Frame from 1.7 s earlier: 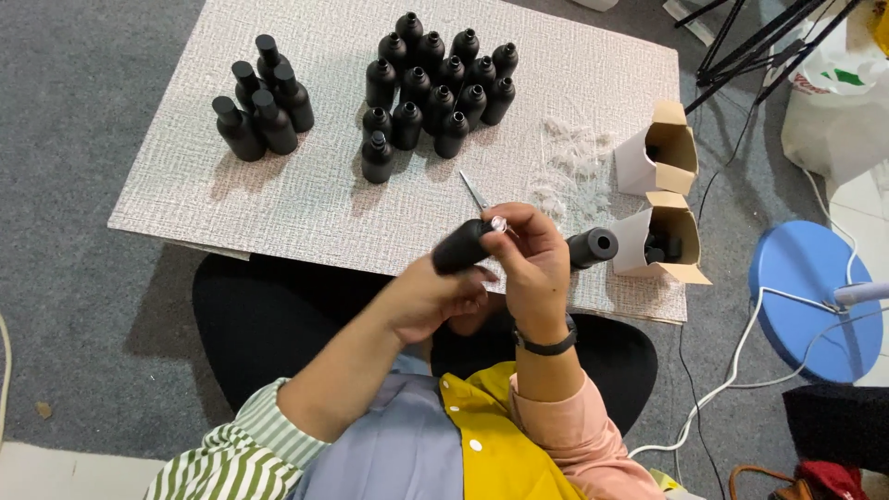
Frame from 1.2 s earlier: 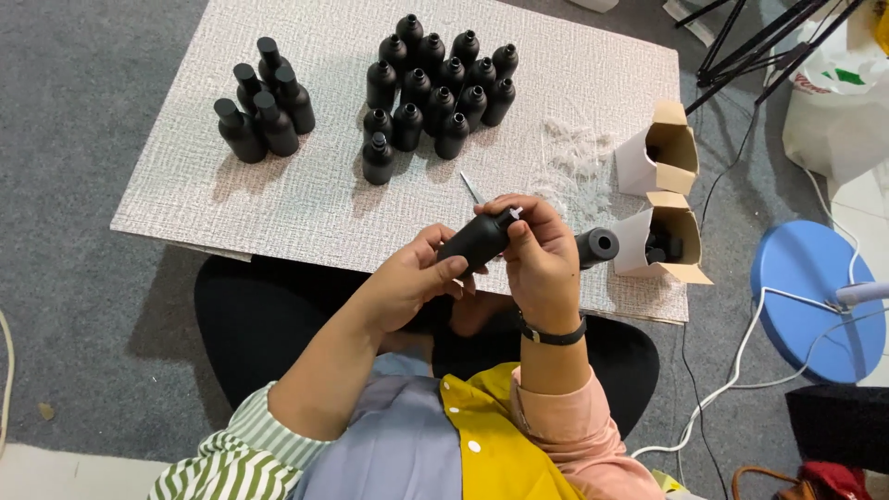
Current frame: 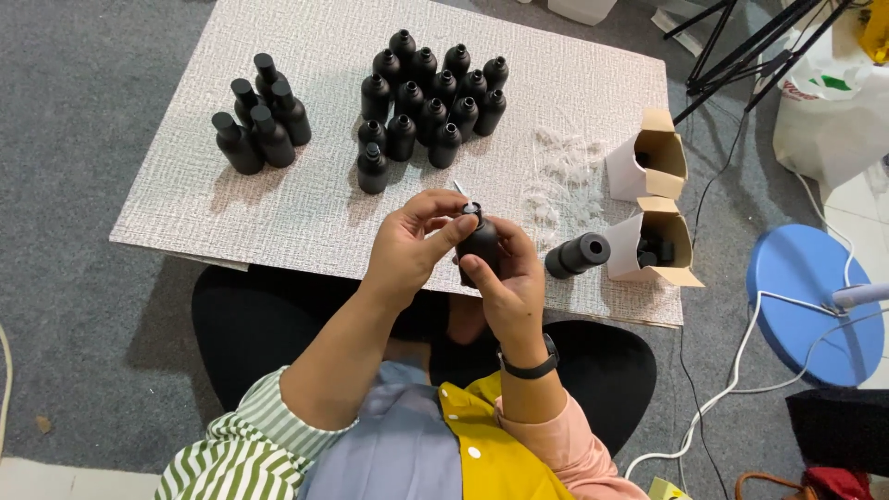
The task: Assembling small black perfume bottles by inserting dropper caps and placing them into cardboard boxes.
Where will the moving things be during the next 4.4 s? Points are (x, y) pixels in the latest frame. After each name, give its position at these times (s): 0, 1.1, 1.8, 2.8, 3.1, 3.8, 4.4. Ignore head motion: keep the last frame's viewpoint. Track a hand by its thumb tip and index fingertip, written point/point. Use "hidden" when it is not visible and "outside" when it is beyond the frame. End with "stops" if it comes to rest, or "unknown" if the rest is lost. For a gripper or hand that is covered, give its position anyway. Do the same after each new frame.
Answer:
small black perfume bottle: (478, 250) (463, 255) (463, 256) (442, 259) (452, 257) (449, 259) (467, 253)
left hand: (478, 222)/(475, 208) (462, 212)/(476, 217) (459, 211)/(480, 221) (454, 206)/(470, 218) (456, 206)/(471, 218) (466, 213)/(470, 224) (454, 212)/(475, 211)
right hand: (466, 258)/(481, 223) (483, 263)/(458, 236) (487, 263)/(458, 232) (469, 263)/(455, 235) (449, 274)/(455, 234) (443, 281)/(461, 241) (503, 253)/(448, 249)

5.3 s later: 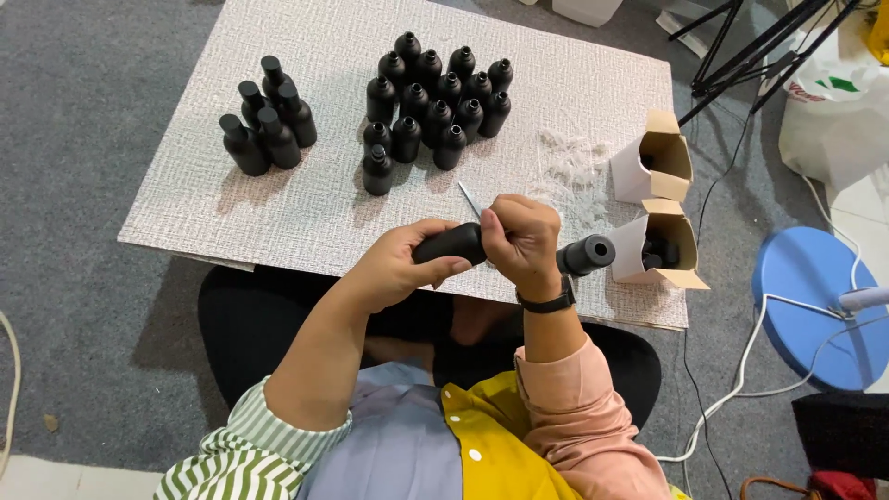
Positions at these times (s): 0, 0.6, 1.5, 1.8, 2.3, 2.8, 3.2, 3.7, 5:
small black perfume bottle: (451, 246) (449, 227) (471, 228) (469, 229) (457, 233) (430, 202) (436, 182) (421, 182) (429, 198)
left hand: (466, 263)/(467, 237) (446, 225)/(456, 211) (466, 247)/(461, 210) (490, 259)/(459, 212) (467, 252)/(469, 226) (431, 219)/(439, 202) (451, 213)/(431, 158) (415, 166)/(437, 150) (424, 192)/(430, 174)
right hand: (485, 210)/(500, 247) (485, 214)/(479, 201) (517, 215)/(511, 201) (508, 211)/(502, 196) (581, 212)/(582, 192) (665, 238)/(662, 218) (639, 238)/(644, 218) (651, 239)/(643, 219) (675, 147)/(672, 135)

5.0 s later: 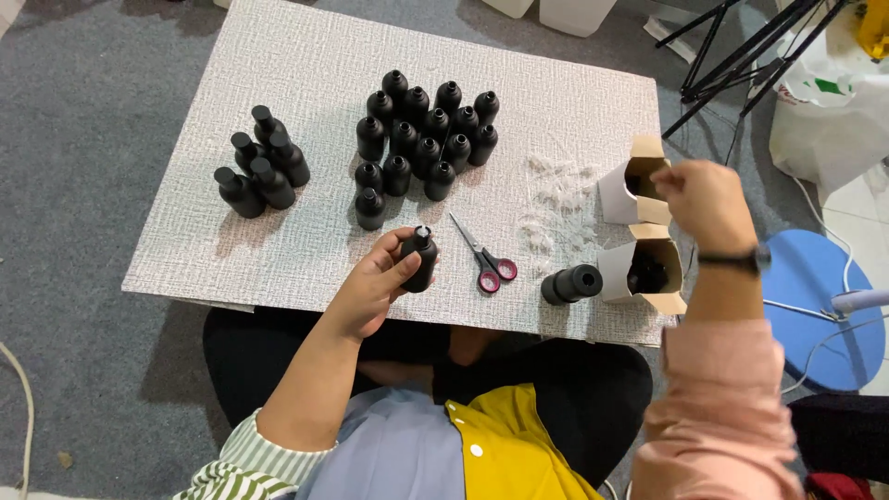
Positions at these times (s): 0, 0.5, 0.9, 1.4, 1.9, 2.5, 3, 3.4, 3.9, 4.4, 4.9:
small black perfume bottle: (418, 261) (423, 276) (423, 276) (422, 274) (419, 260) (448, 253) (453, 264) (447, 271) (440, 259) (439, 265) (442, 269)
small black dropper cap: hidden hidden hidden hidden (624, 153) (541, 220) (513, 232) (502, 236) (505, 238) (508, 243) (511, 247)
left hand: (412, 258)/(419, 234) (417, 255)/(438, 250) (414, 253)/(438, 249) (414, 249)/(438, 247) (429, 273)/(425, 236) (458, 278)/(446, 229) (441, 252)/(449, 251) (427, 243)/(449, 264) (457, 281)/(436, 237) (461, 287)/(438, 246) (465, 293)/(443, 247)
right hand: (663, 193)/(660, 180) (639, 185)/(644, 190) (636, 183)/(633, 184) (636, 182)/(631, 174) (633, 160)/(628, 141) (558, 224)/(548, 202) (532, 240)/(524, 215) (520, 244)/(513, 216) (521, 243)/(517, 216) (525, 250)/(518, 228) (533, 247)/(521, 234)

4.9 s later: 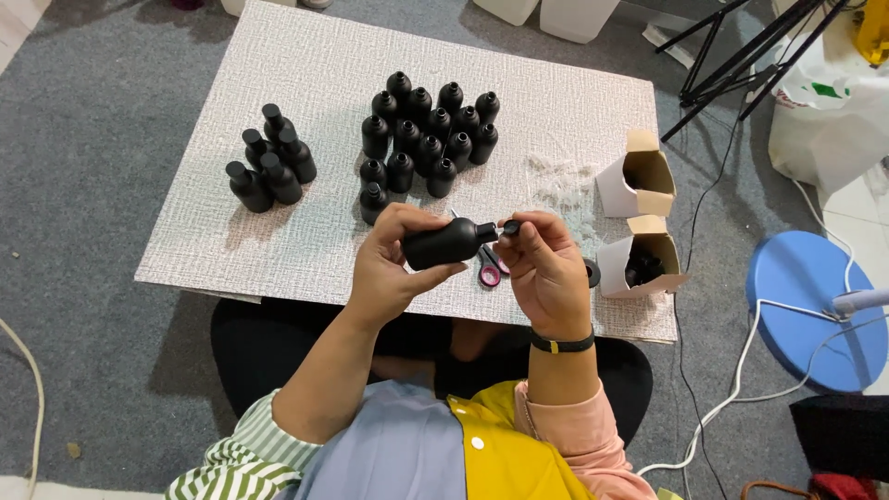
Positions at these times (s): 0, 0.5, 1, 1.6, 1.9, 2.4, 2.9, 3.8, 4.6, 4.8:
small black perfume bottle: (444, 244) (446, 246) (448, 250) (448, 252) (449, 253) (449, 254) (449, 254) (445, 261) stops
small black dropper cap: (511, 228) (514, 232) (512, 236) (508, 239) (507, 241) (508, 241) (503, 242) (477, 233) stops
left hand: (467, 267)/(446, 223) (465, 271)/(448, 226) (465, 272)/(453, 225) (467, 278)/(456, 228) (467, 280)/(455, 228) (468, 279)/(458, 229) (467, 278)/(458, 231) (462, 268)/(438, 250) (454, 261)/(445, 252) (450, 256)/(447, 248)
right hand: (533, 228)/(522, 216) (531, 234)/(522, 216) (533, 233)/(516, 223) (529, 232)/(508, 229) (530, 232)/(509, 230) (529, 230)/(504, 230) (523, 232)/(506, 233) (483, 215)/(485, 231) (482, 215)/(484, 230) (487, 213)/(487, 219)

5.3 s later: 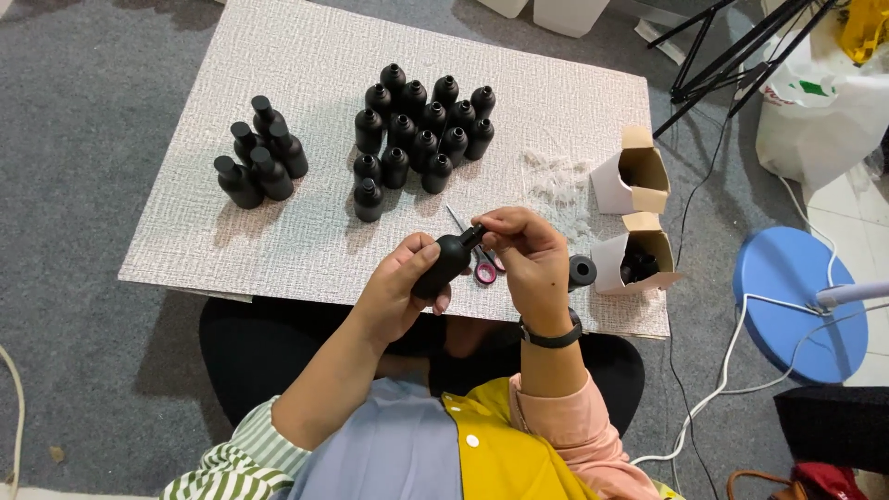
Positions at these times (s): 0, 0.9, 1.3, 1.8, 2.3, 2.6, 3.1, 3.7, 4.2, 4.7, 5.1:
small black perfume bottle: (443, 265) (437, 269) (445, 271) (478, 269) (470, 279) (469, 284) (474, 293) (470, 289) (458, 286) (464, 279) (469, 284)
small black dropper cap: (478, 231) (464, 235) (483, 233) (490, 219) (472, 243) (470, 247) (478, 251) (472, 245) (462, 239) stops
left hand: (433, 242)/(435, 253) (425, 242)/(438, 252) (435, 242)/(454, 262) (445, 247)/(432, 231) (477, 232)/(479, 229) (473, 228)/(477, 239) (467, 229)/(471, 227) (467, 234)/(468, 234) (453, 227)/(456, 230) (462, 228)/(460, 226) (464, 229)/(468, 230)
right hand: (485, 232)/(486, 226) (467, 234)/(474, 241) (485, 239)/(486, 224) (500, 249)/(500, 203) (442, 290)/(504, 212) (447, 294)/(485, 226) (457, 297)/(485, 236) (458, 298)/(487, 259) (480, 283)/(457, 249) (479, 284)/(471, 249) (503, 282)/(457, 244)

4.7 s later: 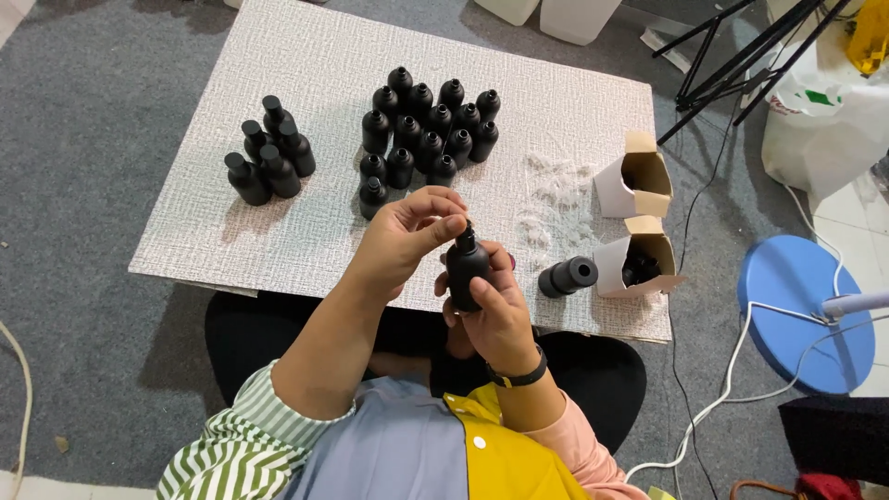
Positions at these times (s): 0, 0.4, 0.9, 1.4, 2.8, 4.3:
small black perfume bottle: (468, 275) (473, 279) (470, 279) (467, 278) (465, 262) (438, 248)
small black dropper cap: (465, 228) (469, 231) (465, 233) (465, 229) (486, 219) (493, 242)
left hand: (467, 223)/(465, 221) (468, 223)/(473, 225) (472, 225)/(477, 224) (471, 221)/(470, 223) (471, 252)/(475, 215) (465, 269)/(457, 237)
right hand: (482, 279)/(475, 245) (507, 277)/(462, 240) (503, 274)/(459, 256) (491, 280)/(467, 249) (492, 264)/(474, 238) (494, 243)/(490, 231)

